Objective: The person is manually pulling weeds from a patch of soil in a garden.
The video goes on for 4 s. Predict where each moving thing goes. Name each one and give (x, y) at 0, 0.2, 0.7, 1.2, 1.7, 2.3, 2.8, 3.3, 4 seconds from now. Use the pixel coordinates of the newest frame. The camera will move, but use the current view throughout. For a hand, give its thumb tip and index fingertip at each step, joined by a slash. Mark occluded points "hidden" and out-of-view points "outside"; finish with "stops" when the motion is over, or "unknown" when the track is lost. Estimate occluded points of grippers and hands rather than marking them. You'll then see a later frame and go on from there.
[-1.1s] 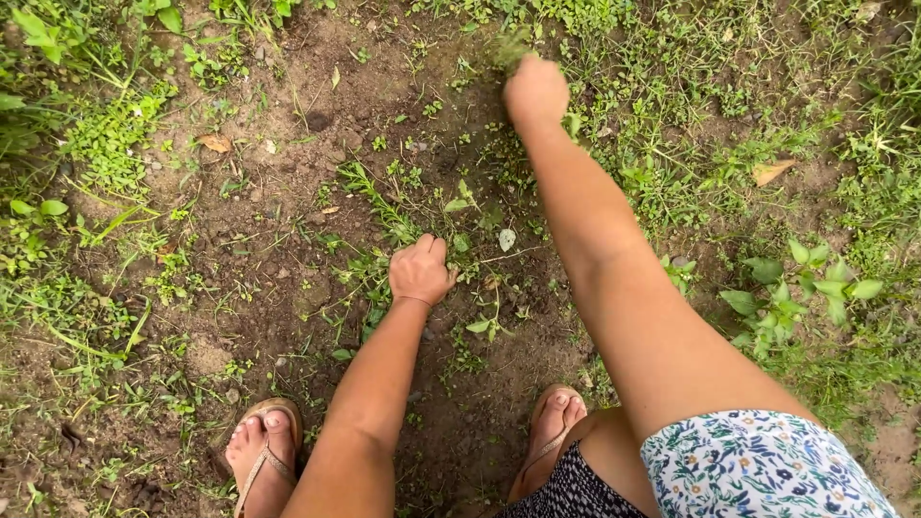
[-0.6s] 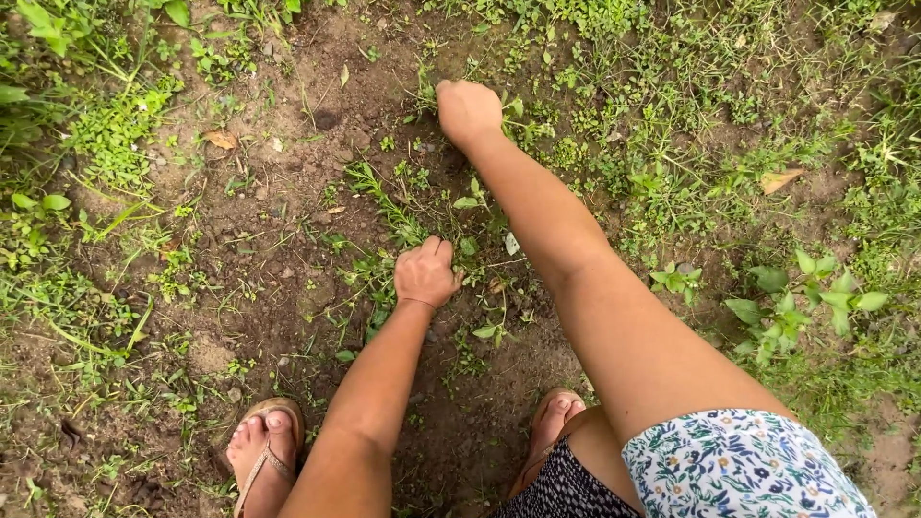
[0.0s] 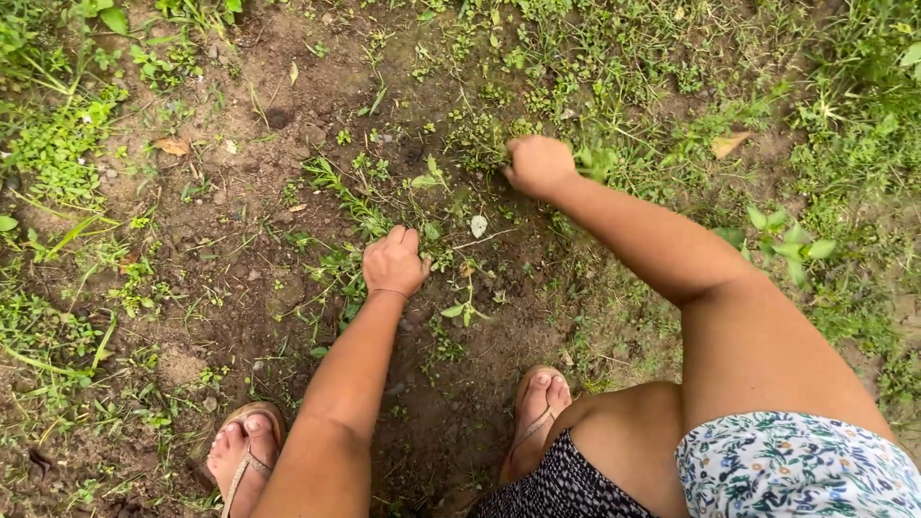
bunch of long leafy weeds: (377, 230) (379, 232) (380, 232) (379, 231) (379, 234) (380, 233) (381, 233) (380, 234) (408, 181)
small tuft of green weeds: (578, 161) (574, 164) (556, 187) (539, 175) (523, 175) (576, 153) (537, 191) (522, 113) (598, 163)
left hand: (432, 255)/(413, 248) (430, 257)/(414, 248) (431, 254)/(413, 247) (430, 254)/(411, 248) (429, 258)/(412, 249) (431, 258)/(414, 250) (434, 256)/(413, 251) (435, 258)/(414, 255) (443, 191)/(437, 178)
right hand: (508, 168)/(520, 166) (500, 175)/(533, 184) (490, 210)/(502, 196) (469, 181)/(486, 180) (459, 173)/(472, 170) (514, 145)/(528, 143) (466, 235)/(471, 197) (522, 127)/(518, 132) (538, 164)/(547, 156)

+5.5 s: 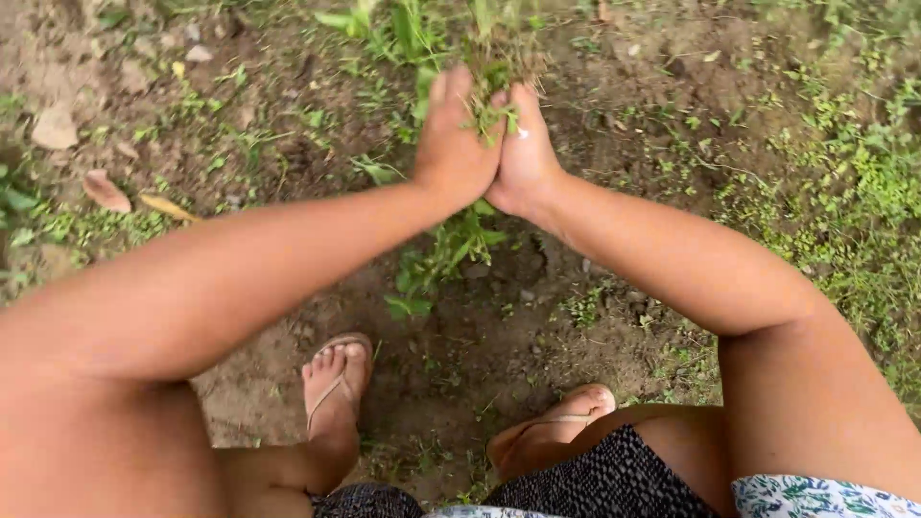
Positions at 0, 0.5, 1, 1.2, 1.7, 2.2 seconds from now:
right hand: (508, 95)/(498, 116) outside (282, 3)/(310, 23) (531, 68)/(543, 83) (793, 307)/(782, 303) (741, 297)/(783, 302)

